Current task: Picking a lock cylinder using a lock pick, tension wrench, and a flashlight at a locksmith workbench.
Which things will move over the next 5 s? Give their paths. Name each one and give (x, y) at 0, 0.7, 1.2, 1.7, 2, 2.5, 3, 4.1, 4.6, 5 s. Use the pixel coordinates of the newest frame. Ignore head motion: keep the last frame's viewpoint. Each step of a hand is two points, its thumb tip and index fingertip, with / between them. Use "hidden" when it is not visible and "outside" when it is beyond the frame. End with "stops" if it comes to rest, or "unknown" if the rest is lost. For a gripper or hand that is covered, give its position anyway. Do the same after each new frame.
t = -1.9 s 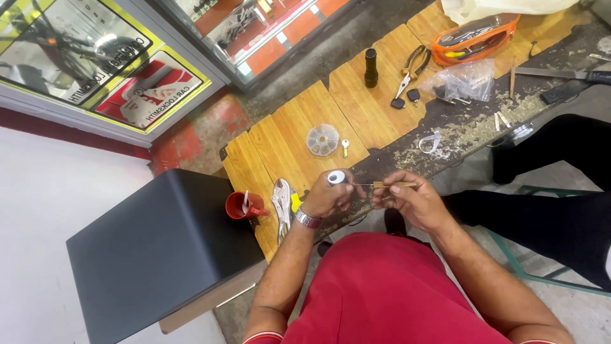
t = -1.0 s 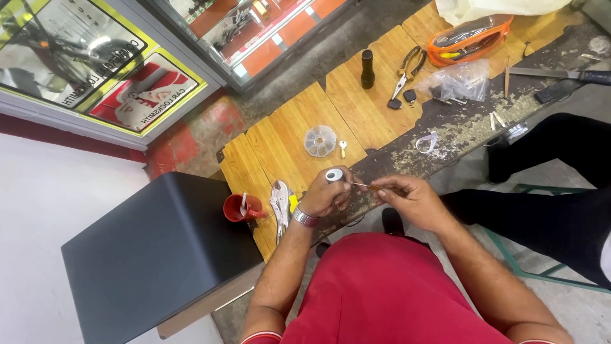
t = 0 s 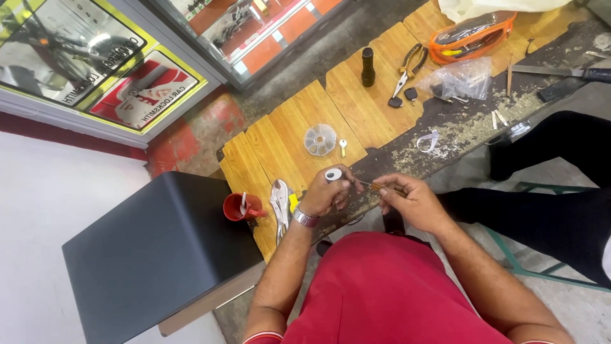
round metal lock cylinder: (333, 175) (332, 175) (335, 178) (337, 183) (331, 178) (334, 179) (333, 179) (339, 189) (344, 181) (317, 190)
lock pick with brown handle: (379, 186) (381, 187) (386, 186) (388, 180) (389, 181) (387, 188) (390, 189) (394, 182) (363, 186) (343, 188)
left hand: (352, 183)/(354, 179) (356, 180)/(357, 180) (356, 183)/(361, 180) (358, 185)/(360, 175) (353, 175)/(360, 168) (354, 179)/(363, 181) (353, 182)/(360, 184) (365, 187)/(364, 176) (368, 175)/(369, 176) (337, 179)/(339, 181)
right hand: (383, 191)/(375, 183) (382, 192)/(374, 181) (384, 187)/(373, 180) (386, 184)/(379, 172) (387, 183)/(379, 172) (386, 190)/(377, 181) (388, 192)/(377, 184) (389, 186)/(381, 174) (371, 184)/(364, 163) (367, 95)/(382, 67)

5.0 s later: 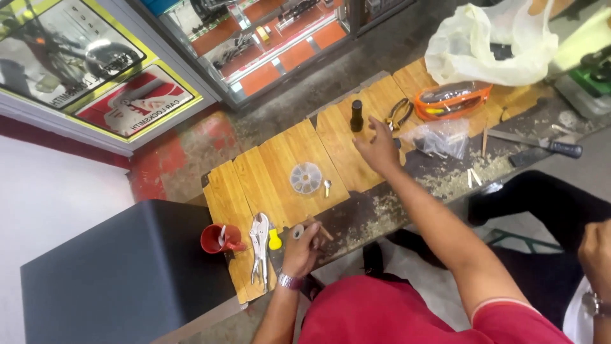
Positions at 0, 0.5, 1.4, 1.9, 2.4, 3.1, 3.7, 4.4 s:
round metal lock cylinder: (298, 232) (288, 249) (280, 259) (287, 271) (300, 268) (302, 270) stops
lock pick with brown handle: (324, 232) (310, 242) (303, 259) (307, 268) (317, 263) (342, 256) (328, 279) (324, 277)
black flashlight: (357, 116) (357, 114) outside outside outside stops
left hand: (318, 223)/(320, 225) (305, 238)/(308, 239) (301, 259)/(303, 259) (306, 270)/(306, 267) (315, 265)/(314, 260) (316, 276)/(300, 262) (317, 277)/(309, 268) (318, 277)/(312, 266)
right hand: (354, 144)/(371, 119) (354, 125)/(358, 120) outside outside (328, 282)/(328, 256) (347, 264)/(344, 254) (338, 281)/(330, 277) (331, 279)/(325, 277)

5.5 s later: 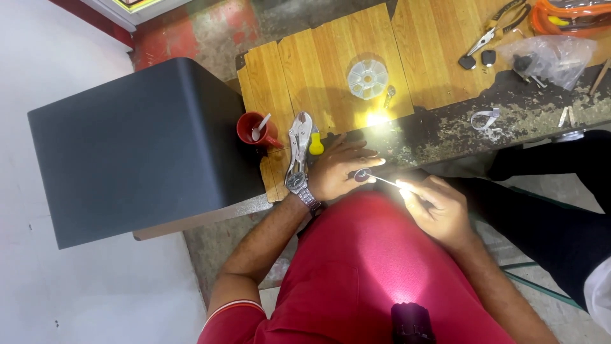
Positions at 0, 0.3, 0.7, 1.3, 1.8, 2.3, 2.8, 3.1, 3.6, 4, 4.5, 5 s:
right hand: (402, 189)/(398, 184) (398, 186)/(394, 182) (394, 185)/(391, 180) (396, 188)/(388, 179) (391, 186)/(383, 178) (391, 189)/(386, 182) (393, 191)/(384, 183) (392, 191)/(383, 182) (389, 191)/(381, 182) (389, 193)/(380, 180) (395, 194)/(386, 181) (392, 192)/(386, 185)

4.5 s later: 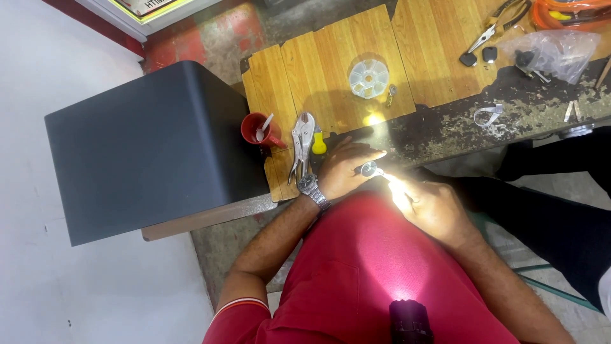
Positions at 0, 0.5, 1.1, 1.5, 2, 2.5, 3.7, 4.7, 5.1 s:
round metal lock cylinder: (368, 169) (367, 169) (366, 170) (366, 171) (366, 170) (363, 169) (360, 161) (352, 148) (350, 150)
lock pick with brown handle: (390, 178) (388, 179) (386, 180) (384, 180) (382, 179) (375, 183) (373, 180) (368, 167) (366, 169)
left hand: (372, 171)/(384, 152) (371, 171)/(383, 153) (369, 171)/(381, 154) (370, 172)/(379, 155) (369, 173)/(375, 157) (371, 172)/(376, 158) (369, 164)/(375, 146) (356, 149)/(365, 128) (358, 148)/(365, 133)
right hand: (396, 188)/(387, 175) (393, 186)/(387, 179) (385, 185)/(393, 191) (385, 185)/(390, 186) (381, 187)/(389, 190) (383, 180)/(384, 190) (381, 182)/(380, 191) (383, 176)/(367, 169) (384, 181)/(362, 165)

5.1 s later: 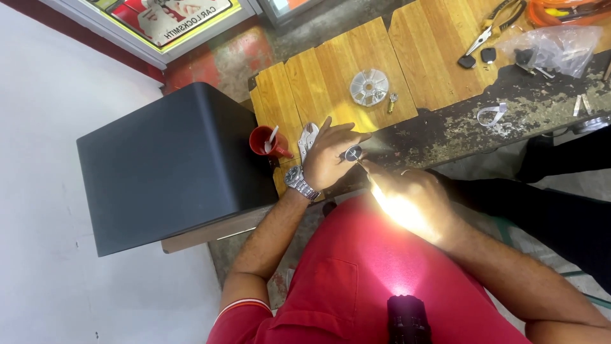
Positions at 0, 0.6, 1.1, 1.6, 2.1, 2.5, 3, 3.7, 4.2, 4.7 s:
round metal lock cylinder: (352, 154) (351, 156) (361, 163) (356, 161) (357, 169) (361, 171) (357, 171) (353, 166) (350, 162) (328, 153)
lock pick with brown handle: (366, 169) (410, 151) (401, 158) (413, 149) (418, 151) (414, 153) (411, 149) (409, 138) stops
left hand: (360, 152)/(366, 136) (367, 158)/(373, 140) (370, 163)/(384, 147) (369, 162)/(378, 146) (369, 170)/(375, 155) (372, 173)/(379, 157) (368, 173)/(373, 157) (365, 166)/(368, 151) (360, 161)/(365, 145) (342, 150)/(341, 132)
right hand: (383, 180)/(361, 166) (422, 155)/(412, 154) (403, 156)/(394, 160) (416, 150)/(411, 156) (425, 150)/(418, 156) (420, 156)/(415, 161) (415, 152)/(413, 151) (413, 143)/(415, 137) (461, 94)/(462, 92) (419, 123)/(415, 120)

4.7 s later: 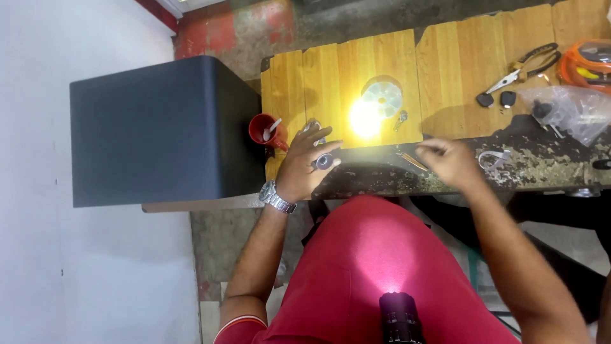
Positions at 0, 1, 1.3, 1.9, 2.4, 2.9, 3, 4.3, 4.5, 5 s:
round metal lock cylinder: (324, 161) (369, 172) (371, 174) (350, 178) (341, 173) (344, 168) (344, 168) (342, 169) stops
black flashlight: (400, 318) outside outside (392, 320) stops
left hand: (338, 162)/(342, 145) (382, 177)/(392, 161) (383, 178)/(393, 161) (364, 181)/(372, 166) (354, 175)/(361, 158) (356, 171)/(364, 154) (356, 170)/(364, 154) (355, 171)/(363, 154) stops
right hand: (422, 152)/(419, 147) outside outside/(396, 327) (418, 141)/(420, 129) (410, 126)/(403, 112) (406, 134)/(404, 120) (403, 135)/(406, 125) (405, 132)/(407, 127) (405, 128)/(405, 124) (402, 126)/(403, 119)

